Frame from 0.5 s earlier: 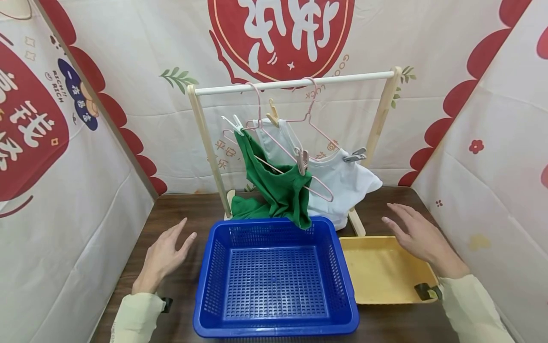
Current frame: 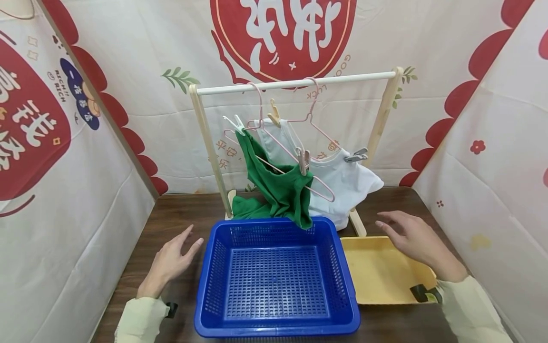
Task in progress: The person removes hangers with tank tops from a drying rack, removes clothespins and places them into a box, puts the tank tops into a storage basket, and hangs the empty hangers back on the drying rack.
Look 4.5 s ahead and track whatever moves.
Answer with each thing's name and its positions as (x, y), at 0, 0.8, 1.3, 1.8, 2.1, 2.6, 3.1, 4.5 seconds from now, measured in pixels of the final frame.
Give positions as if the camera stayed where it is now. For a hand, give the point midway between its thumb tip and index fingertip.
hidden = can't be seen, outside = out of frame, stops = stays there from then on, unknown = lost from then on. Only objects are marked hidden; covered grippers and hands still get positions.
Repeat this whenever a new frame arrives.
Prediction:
left hand: (205, 232) (215, 238) (218, 239) (222, 242) stops
right hand: (386, 222) (371, 221) (362, 216) (358, 209) (357, 202) (347, 193) (333, 182) (307, 173)

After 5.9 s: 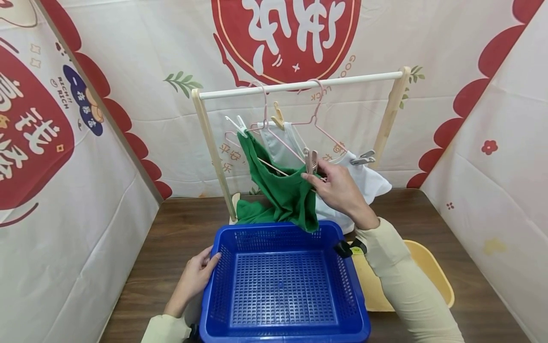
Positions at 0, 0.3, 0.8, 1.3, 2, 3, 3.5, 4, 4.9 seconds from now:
green tank top: (284, 194) (284, 194) (283, 191) (285, 192) (290, 198) (299, 205) (300, 209) (297, 216) (289, 224)
pink wire hanger: (275, 149) (275, 146) (276, 142) (277, 142) (282, 144) (291, 144) (293, 146) (292, 157) (289, 167)
white clothespin: (238, 125) (237, 122) (237, 119) (236, 118) (237, 120) (240, 119) (240, 124) (233, 138) (222, 151)
pale pink clothespin: (311, 162) (313, 159) (316, 159) (322, 161) (337, 168) (363, 174) (369, 178) (372, 189) (380, 198)
right hand: (312, 170) (314, 170) (318, 166) (322, 172) (335, 179) (356, 186) (362, 194) (363, 207) (370, 218)

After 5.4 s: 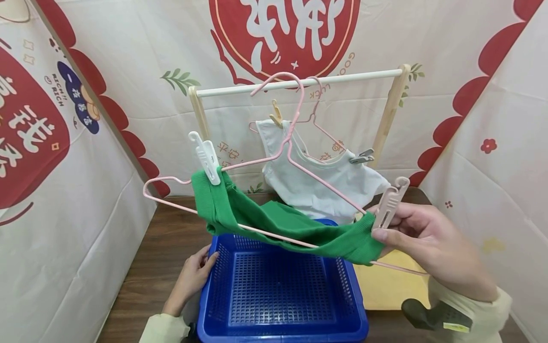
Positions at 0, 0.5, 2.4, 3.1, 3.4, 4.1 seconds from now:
green tank top: (283, 229) (283, 244) (288, 282) (288, 272) (288, 272) (288, 277)
pink wire hanger: (285, 173) (286, 181) (303, 178) (303, 170) (301, 171) (288, 190)
white clothespin: (208, 160) (199, 166) (206, 157) (215, 148) (217, 150) (215, 176)
pale pink clothespin: (389, 205) (401, 214) (425, 220) (414, 209) (407, 208) (385, 217)
left hand: (226, 248) (224, 258) (221, 261) (222, 259) (224, 258) (227, 249)
right hand: (379, 229) (391, 239) (417, 240) (404, 235) (397, 233) (379, 241)

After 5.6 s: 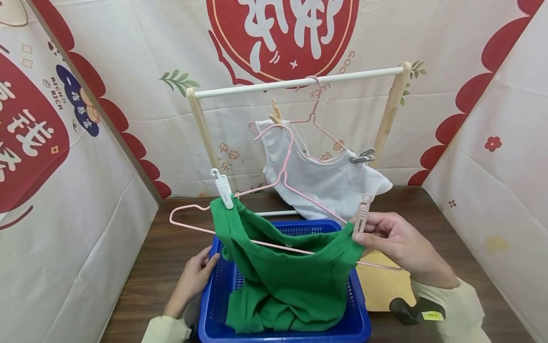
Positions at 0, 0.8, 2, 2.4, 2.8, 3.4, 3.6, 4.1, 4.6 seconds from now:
pink wire hanger: (283, 200) (282, 203) (280, 205) (280, 207) (280, 209) stops
white clothespin: (223, 190) (229, 192) (236, 196) (238, 198) (238, 201) (238, 204) stops
pale pink clothespin: (362, 216) (352, 216) (342, 214) (339, 215) (336, 216) (332, 218) stops
right hand: (360, 234) (353, 234) (343, 231) (342, 231) (340, 231) (336, 233) stops

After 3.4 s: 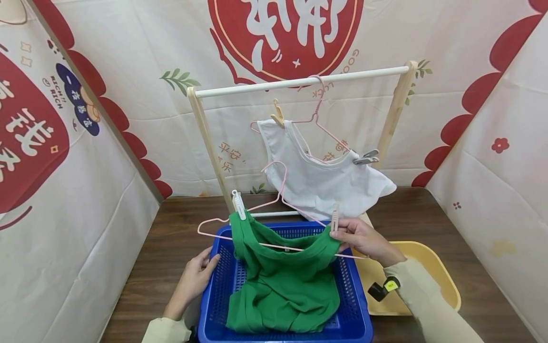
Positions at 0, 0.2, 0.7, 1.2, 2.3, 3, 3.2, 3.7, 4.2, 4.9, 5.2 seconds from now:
pink wire hanger: (280, 212) (280, 213) (281, 214) (281, 213) (280, 213) (279, 217) (279, 218) (277, 221) stops
white clothespin: (239, 205) (240, 206) (241, 208) (242, 207) (242, 207) (240, 211) (240, 213) (237, 219) (236, 224) (236, 227) (236, 229)
left hand: (228, 250) (228, 250) (228, 251) (228, 250) (210, 237) (227, 220) (231, 218) (238, 215) (245, 218) (246, 224) (247, 229)

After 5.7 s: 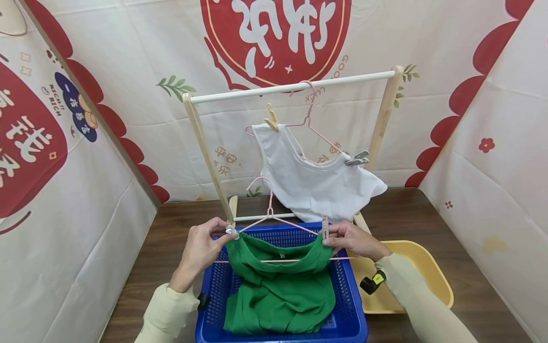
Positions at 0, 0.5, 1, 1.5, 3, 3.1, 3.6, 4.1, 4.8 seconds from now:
green tank top: (280, 287) (280, 286) (280, 285) (282, 283) (292, 292) (292, 294) (267, 265) (272, 267) (276, 268)
white clothespin: (231, 231) (229, 228) (228, 225) (250, 233) (314, 253) (316, 255) (334, 262) (345, 267) (355, 270)
left hand: (242, 232) (239, 229) (237, 227) (261, 234) (326, 257) (329, 258) (345, 263) (356, 267) (365, 270)

